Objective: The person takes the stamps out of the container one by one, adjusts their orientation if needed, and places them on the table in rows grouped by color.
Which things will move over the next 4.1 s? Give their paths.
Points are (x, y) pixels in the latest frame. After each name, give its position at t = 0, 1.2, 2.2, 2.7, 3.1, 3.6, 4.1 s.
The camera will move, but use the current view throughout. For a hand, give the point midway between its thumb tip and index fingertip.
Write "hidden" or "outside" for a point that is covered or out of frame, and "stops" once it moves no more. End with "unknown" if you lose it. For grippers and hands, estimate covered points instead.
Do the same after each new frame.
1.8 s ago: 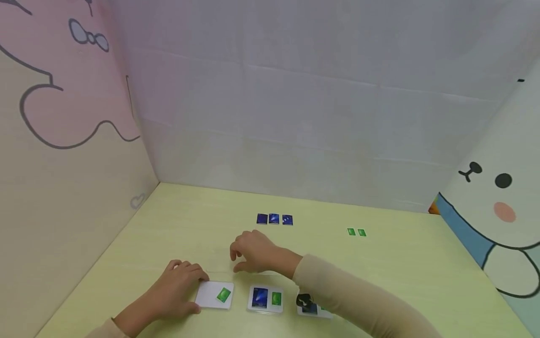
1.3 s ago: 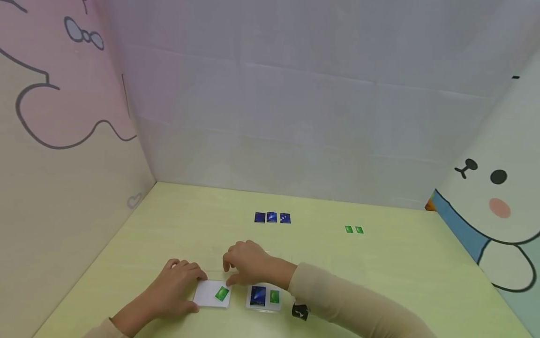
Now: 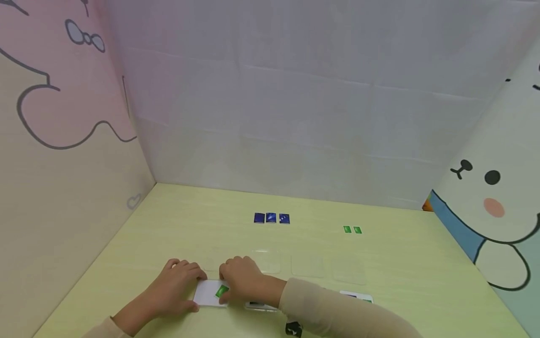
small green stamp: (222, 292) (225, 284) (227, 279) (229, 277) (234, 272) (243, 267) (254, 261)
right hand: (220, 293) (223, 279) (226, 275) (228, 273) (234, 268) (243, 262) (254, 256)

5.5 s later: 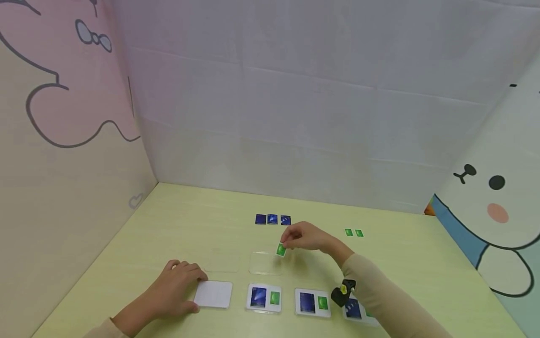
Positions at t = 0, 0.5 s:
small green stamp: (282, 250) (295, 248)
right hand: (281, 246) (293, 244)

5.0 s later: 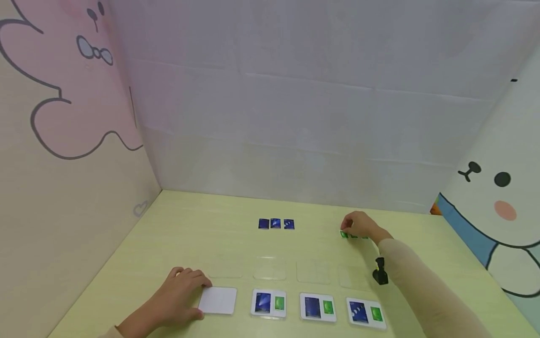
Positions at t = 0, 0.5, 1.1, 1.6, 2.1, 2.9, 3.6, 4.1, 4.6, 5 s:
left hand: (205, 302) (206, 302) (206, 301) (207, 301) (206, 301) (208, 299) (224, 295) (235, 293) (243, 296) (248, 300)
right hand: (342, 231) (342, 231) (345, 231) (344, 237) (339, 239) (333, 247) (329, 251) (323, 254) (319, 259) (314, 265)

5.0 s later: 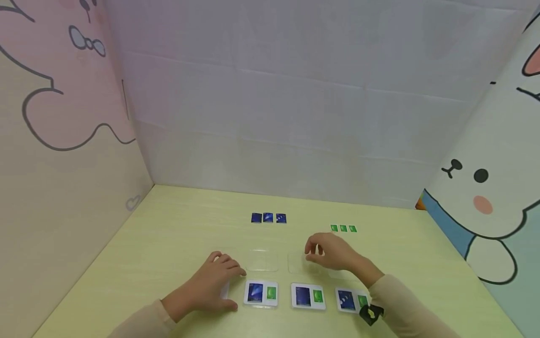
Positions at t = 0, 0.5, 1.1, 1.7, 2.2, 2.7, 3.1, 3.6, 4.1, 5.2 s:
right hand: (305, 257) (301, 262) (296, 264) (285, 268) (274, 275) (267, 282) (261, 287) (256, 290) stops

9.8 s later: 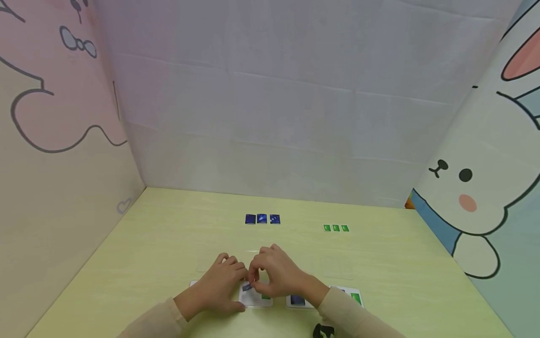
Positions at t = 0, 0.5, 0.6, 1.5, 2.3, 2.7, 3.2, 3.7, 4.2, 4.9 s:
dark blue comet stamp: (248, 286) (250, 281) (251, 279) (255, 267) (258, 254) (258, 251) (255, 247) (252, 240) (248, 237) (244, 232)
right hand: (250, 284) (253, 279) (254, 277) (257, 263) (260, 249) (260, 246) (258, 243) (255, 237) (250, 233) (246, 228)

